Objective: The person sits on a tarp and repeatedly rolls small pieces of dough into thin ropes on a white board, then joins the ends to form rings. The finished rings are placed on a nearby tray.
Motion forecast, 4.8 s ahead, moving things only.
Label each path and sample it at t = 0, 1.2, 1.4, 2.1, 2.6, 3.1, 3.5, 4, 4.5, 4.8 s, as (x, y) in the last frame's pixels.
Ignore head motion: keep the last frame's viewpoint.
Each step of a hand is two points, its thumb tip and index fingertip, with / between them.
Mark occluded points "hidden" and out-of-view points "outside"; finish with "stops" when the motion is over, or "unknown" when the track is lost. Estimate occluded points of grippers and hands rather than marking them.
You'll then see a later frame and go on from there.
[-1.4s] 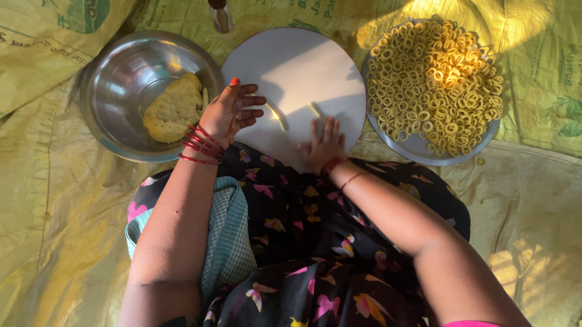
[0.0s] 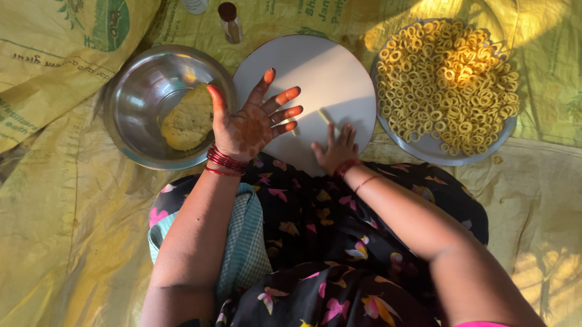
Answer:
thin yellow dough rope: (326, 118) (309, 155) (307, 169) (304, 130) (306, 137) (309, 140) (311, 140) (315, 141) (311, 136) (313, 133)
small yellow dough piece: hidden hidden hidden hidden hidden (288, 131) hidden hidden hidden (306, 143)
left hand: (207, 85)/(275, 72) (303, 133)/(302, 130) (300, 131)/(314, 155) (297, 130)/(301, 133) (299, 136)/(306, 139) (285, 124)/(296, 122) (301, 133)/(306, 128) (304, 130)/(307, 122) (309, 140)/(307, 133) (297, 132)/(302, 135)
right hand: (313, 144)/(333, 121) (314, 159)/(319, 152) (316, 144)/(315, 141) (324, 135)/(325, 130) (305, 144)/(306, 131) (315, 135)/(314, 130) (321, 132)/(315, 128) (320, 131)/(316, 127) (319, 141)/(313, 129) (319, 135)/(316, 134)

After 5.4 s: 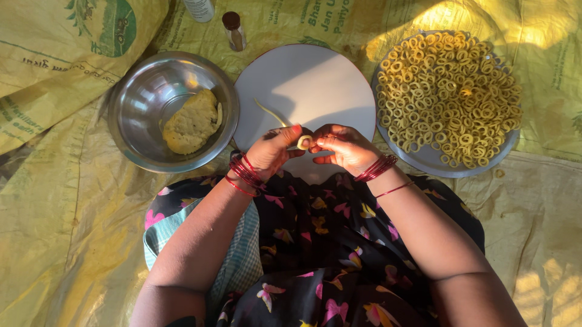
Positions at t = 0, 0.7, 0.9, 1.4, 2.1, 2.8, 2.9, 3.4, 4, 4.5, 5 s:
thin yellow dough rope: (306, 143) (309, 135) (308, 136) (306, 139) (443, 103) hidden hidden hidden hidden hidden hidden
thin yellow dough rope: (272, 114) (272, 114) (272, 114) (272, 114) (272, 114) (272, 114) (272, 114) (272, 114) (272, 114) (281, 122) (303, 150)
small yellow dough piece: (308, 146) (308, 146) (308, 146) (308, 146) (308, 146) (308, 146) (308, 146) (310, 147) (321, 134) (332, 121) (332, 121)
left hand: (294, 127)/(311, 134) (301, 141)/(309, 134) (293, 133)/(309, 133) (306, 138)/(311, 136) (301, 132)/(296, 130) (289, 129)/(286, 128) (290, 129)/(285, 127) (276, 121)/(277, 117) (274, 103)/(268, 114) (268, 111)/(267, 116) (297, 156)/(309, 154)
right hand: (320, 139)/(314, 141) (323, 136)/(314, 134) (326, 134)/(318, 133) (329, 130)/(314, 133) (441, 101)/(437, 96) (423, 149)/(425, 153) (426, 151)/(428, 154) (320, 149)/(321, 141) (314, 143)/(310, 131) (297, 137)/(302, 135) (320, 133)/(320, 129)

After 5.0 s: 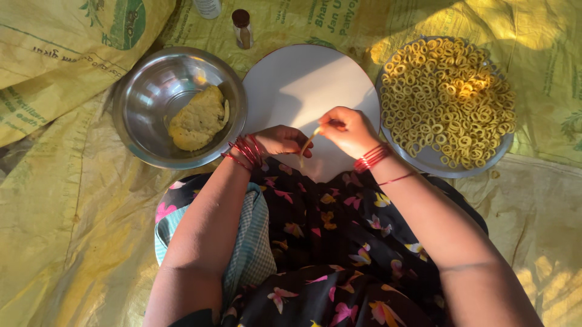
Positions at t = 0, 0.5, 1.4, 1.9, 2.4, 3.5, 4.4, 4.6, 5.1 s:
thin yellow dough rope: (307, 144) (300, 150) (321, 143) (310, 131) (321, 125) (311, 124) (338, 128) (421, 80) (434, 140)
left hand: (298, 150)/(310, 149) (305, 142)/(307, 144) (312, 136)/(317, 129) (296, 119)/(301, 113) (306, 134)/(310, 130) (292, 118)/(302, 128) (315, 136)/(304, 131) (309, 126)/(300, 124) (305, 124)/(300, 126)
right hand: (322, 128)/(322, 125) (312, 145)/(309, 134) (324, 127)/(320, 131) (321, 135)/(319, 133) (320, 128)/(322, 114) (355, 111)/(367, 95) (318, 119)/(306, 117) (405, 84)/(400, 74) (425, 149)/(426, 142)

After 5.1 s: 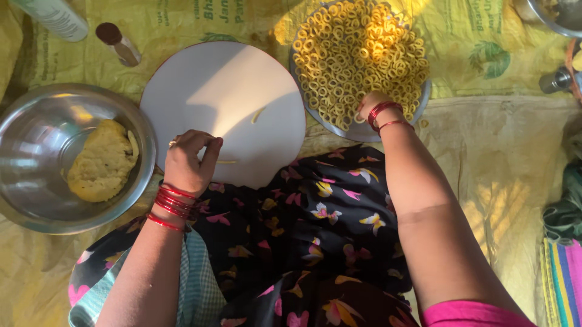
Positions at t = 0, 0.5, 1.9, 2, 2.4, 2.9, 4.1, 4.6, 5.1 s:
short yellow dough rope: (226, 162) (226, 162) (222, 147) (228, 143) (227, 147) (230, 165) (220, 148) (231, 153) (219, 153)
left hand: (218, 140)/(214, 144) (202, 133)/(199, 135) (186, 129)/(187, 126) (187, 130)/(188, 128) (196, 134)/(198, 132) (230, 155)/(243, 168) (221, 147)/(228, 144) (225, 152)/(234, 150) (224, 155)/(233, 149)
right hand: (359, 118)/(359, 111) (369, 112)/(372, 111) (234, 165)/(221, 135) (239, 149)/(229, 118) (242, 150)/(247, 147) (245, 148)/(244, 145) (236, 159)/(232, 155) (235, 156)/(238, 146) (253, 144)/(250, 132)

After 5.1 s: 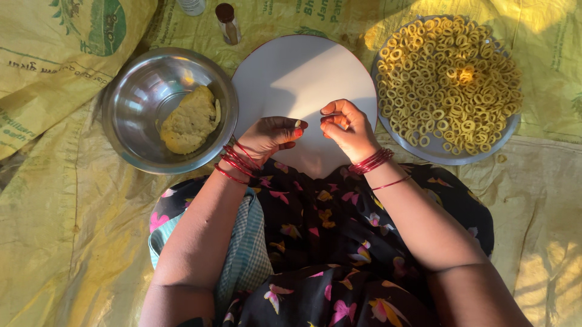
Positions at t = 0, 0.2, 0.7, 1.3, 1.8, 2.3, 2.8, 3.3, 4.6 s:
short yellow dough rope: (298, 124) (301, 130) (300, 135) (291, 124) (285, 128) (291, 121) (301, 130) (309, 138) (325, 117)
left hand: (298, 129)/(305, 126) (295, 124)/(306, 126) (295, 127)/(307, 128) (286, 135)/(296, 127) (275, 116)/(291, 132) (288, 130)/(302, 126) (307, 149)/(304, 142) (293, 118)/(292, 117) (285, 121)/(287, 120)
right hand: (325, 126)/(325, 114) (323, 128)/(322, 117) (324, 126)/(322, 114) (327, 123)/(324, 112) (325, 124)/(323, 114) (324, 124)/(321, 115) (314, 132)/(306, 126) (317, 134)/(310, 122) (340, 102)/(327, 98)

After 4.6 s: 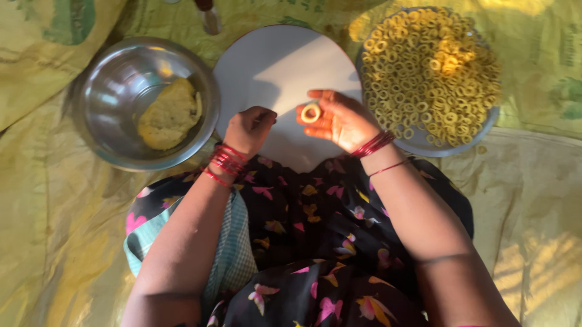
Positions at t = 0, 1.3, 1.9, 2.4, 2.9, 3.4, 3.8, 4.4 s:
small yellow dough piece: (319, 103) (319, 103) (319, 103) (322, 112) (308, 128) (306, 122) (318, 109) (323, 105)
short yellow dough rope: (311, 113) (406, 129) hidden hidden hidden hidden hidden hidden
left hand: (271, 117)/(272, 116) (275, 123)/(274, 121) (277, 133)/(275, 130) (275, 131)/(270, 130) (274, 130)/(268, 129) (272, 122)/(267, 122) (269, 119)/(265, 121) (276, 129)/(267, 129)
right hand: (326, 97)/(313, 93) (407, 141)/(405, 137) (368, 103)/(363, 99) (333, 106)/(332, 105) (296, 163)/(307, 131) (295, 156)/(305, 122) (310, 133)/(323, 100) (315, 122)/(327, 91)

